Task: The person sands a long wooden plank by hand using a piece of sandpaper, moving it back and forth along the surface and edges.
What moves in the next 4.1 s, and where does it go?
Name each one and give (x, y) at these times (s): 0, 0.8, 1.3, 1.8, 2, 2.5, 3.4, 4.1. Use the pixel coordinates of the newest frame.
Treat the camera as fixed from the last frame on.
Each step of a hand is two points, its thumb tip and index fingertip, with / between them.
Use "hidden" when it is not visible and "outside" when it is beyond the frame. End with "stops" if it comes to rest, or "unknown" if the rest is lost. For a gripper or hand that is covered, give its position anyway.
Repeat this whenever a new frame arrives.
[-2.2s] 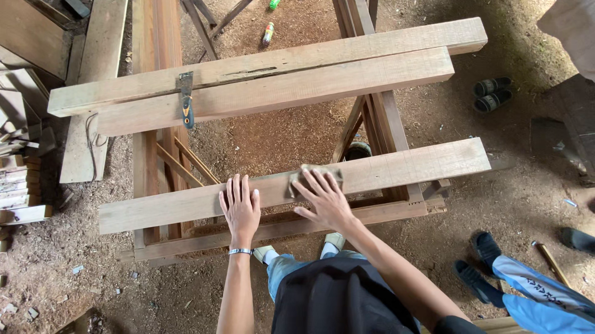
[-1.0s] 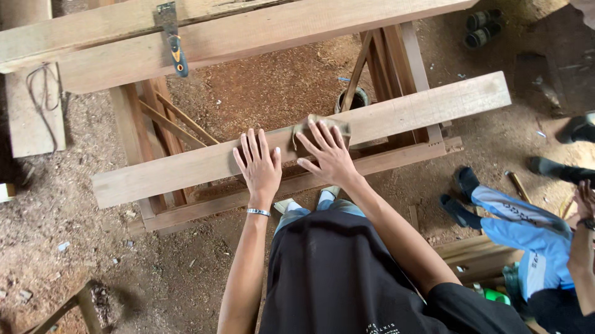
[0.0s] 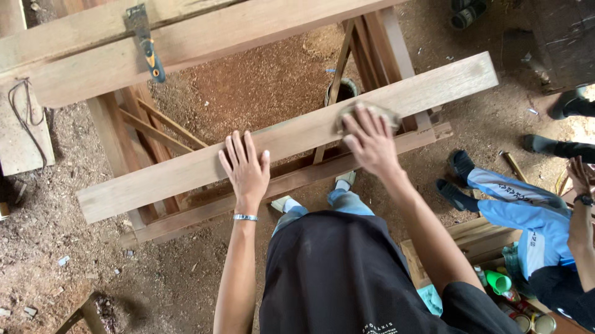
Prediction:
worn olive-green sandpaper piece: (368, 122) (416, 103) (376, 118) (446, 78) (437, 94) (443, 84) (477, 81) (449, 91)
left hand: (267, 151)/(246, 131) (268, 151)/(247, 132) (265, 148)/(247, 131) (314, 132)/(293, 114) (342, 128)/(326, 109) (338, 126)/(326, 108) (336, 126)/(324, 108) (333, 127)/(319, 109)
right hand: (351, 135)/(348, 114) (399, 112)/(397, 90) (359, 134)/(352, 113) (420, 83)/(425, 62) (423, 109)/(415, 90) (422, 98)/(422, 77) (462, 86)/(456, 69) (429, 102)/(427, 81)

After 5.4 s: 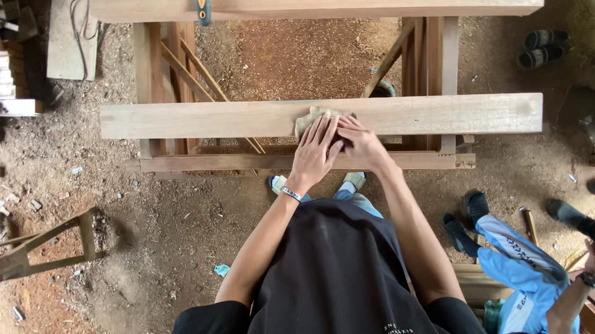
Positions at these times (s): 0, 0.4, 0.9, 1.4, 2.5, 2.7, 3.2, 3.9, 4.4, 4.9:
worn olive-green sandpaper piece: (322, 125) (323, 120) (243, 116) (258, 125) (216, 120) (215, 131) (212, 125) (171, 125) (139, 121) (112, 120)
left hand: (339, 142)/(333, 116) (358, 150)/(350, 115) (295, 134)/(258, 101) (297, 156)/(282, 121) (262, 153)/(239, 111) (252, 165)/(239, 127) (249, 145)/(232, 116) (198, 145)/(190, 119) (172, 130)/(156, 107) (144, 125)/(128, 105)
right hand: (340, 144)/(332, 124) (393, 120)/(391, 107) (362, 109)/(368, 88) (340, 107)/(342, 91) (273, 115)/(273, 99) (270, 121)/(272, 101) (278, 120)/(268, 105) (232, 111)/(224, 98) (210, 113)/(210, 101) (209, 111)/(215, 102)

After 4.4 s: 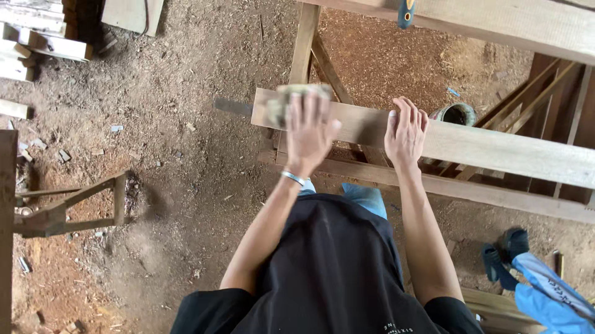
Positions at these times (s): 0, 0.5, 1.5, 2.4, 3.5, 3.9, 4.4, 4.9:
worn olive-green sandpaper piece: (299, 105) (268, 97) (279, 123) (285, 110) (407, 135) (403, 126) (331, 119) (281, 125)
left hand: (338, 122)/(324, 93) (303, 110)/(289, 84) (308, 143)/(303, 117) (319, 114)/(301, 91) (432, 159)/(431, 131) (429, 153)/(428, 124) (365, 134)/(356, 106) (319, 143)/(305, 113)
right hand: (393, 112)/(397, 99) (396, 111)/(402, 101) (394, 114)/(399, 105) (413, 120)/(412, 108) (534, 148)/(558, 135) (438, 131)/(444, 111) (409, 135)/(420, 115) (403, 140)/(413, 122)

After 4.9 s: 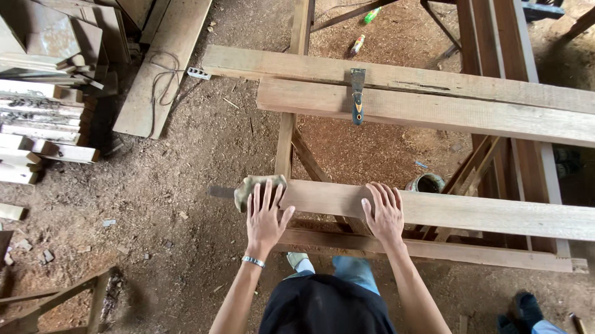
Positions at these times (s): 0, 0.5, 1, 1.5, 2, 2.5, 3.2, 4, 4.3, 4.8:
worn olive-green sandpaper piece: (259, 192) (266, 198) (290, 198) (278, 193) (257, 193) (260, 198) (256, 195) (253, 189) (264, 196) (277, 195)
left hand: (293, 206)/(280, 181) (301, 227)/(286, 191) (326, 224)/(310, 192) (317, 210)/(298, 184) (295, 200)/(275, 179) (293, 212)/(279, 188) (288, 209)/(276, 185) (286, 197)/(272, 177) (292, 213)/(283, 189) (309, 210)/(298, 187)
right hand: (364, 199)/(370, 183) (353, 194)/(358, 181) (353, 193)/(357, 180) (351, 195)/(356, 182) (353, 196)/(358, 183) (352, 195)/(357, 182) (351, 196)/(356, 183) (347, 194)/(353, 181) (354, 193)/(365, 176) (583, 214)/outside

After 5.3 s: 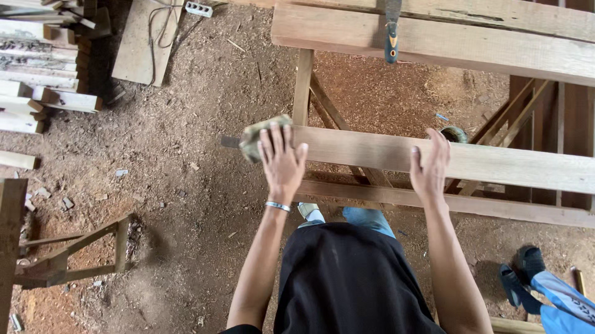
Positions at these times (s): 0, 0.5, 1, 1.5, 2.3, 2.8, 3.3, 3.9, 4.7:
worn olive-green sandpaper piece: (267, 137) (260, 136) (269, 144) (304, 144) (292, 140) (322, 142) (347, 137) (390, 152) (446, 152)
left hand: (303, 143)/(285, 121) (294, 143)/(272, 122) (305, 157)/(289, 133) (338, 165)/(324, 137) (329, 168)/(314, 132) (348, 178)/(346, 137) (392, 166)/(368, 129) (348, 143)/(354, 131) (355, 139)/(349, 128)
right hand: (417, 150)/(435, 132) (403, 137)/(406, 130) (404, 138)/(405, 131) (407, 136)/(408, 129) (415, 145)/(416, 134) (424, 143)/(422, 134) (430, 144)/(427, 134) (382, 166)/(394, 140) (412, 148)/(441, 131)

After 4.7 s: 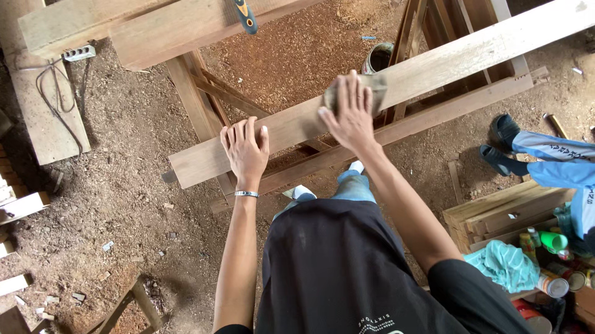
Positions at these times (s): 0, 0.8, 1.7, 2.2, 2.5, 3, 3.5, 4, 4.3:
worn olive-green sandpaper piece: (355, 96) (374, 88) (423, 70) (443, 61) (430, 76) (427, 69) (470, 55) (490, 56) (469, 49)
left hand: (264, 128)/(254, 119) (279, 121)/(269, 115) (364, 118)/(333, 90) (383, 121)/(352, 83) (376, 121)/(353, 80) (385, 115)/(355, 81) (366, 91)/(347, 87) (365, 82)/(353, 87) (364, 80)/(355, 88)
right hand: (322, 108)/(342, 77) (344, 104)/(354, 74) (395, 88)/(401, 58) (414, 78)/(420, 51) (408, 94)/(410, 69) (391, 89)/(407, 55) (440, 77)/(444, 47) (471, 77)/(469, 53) (441, 74)/(446, 43)

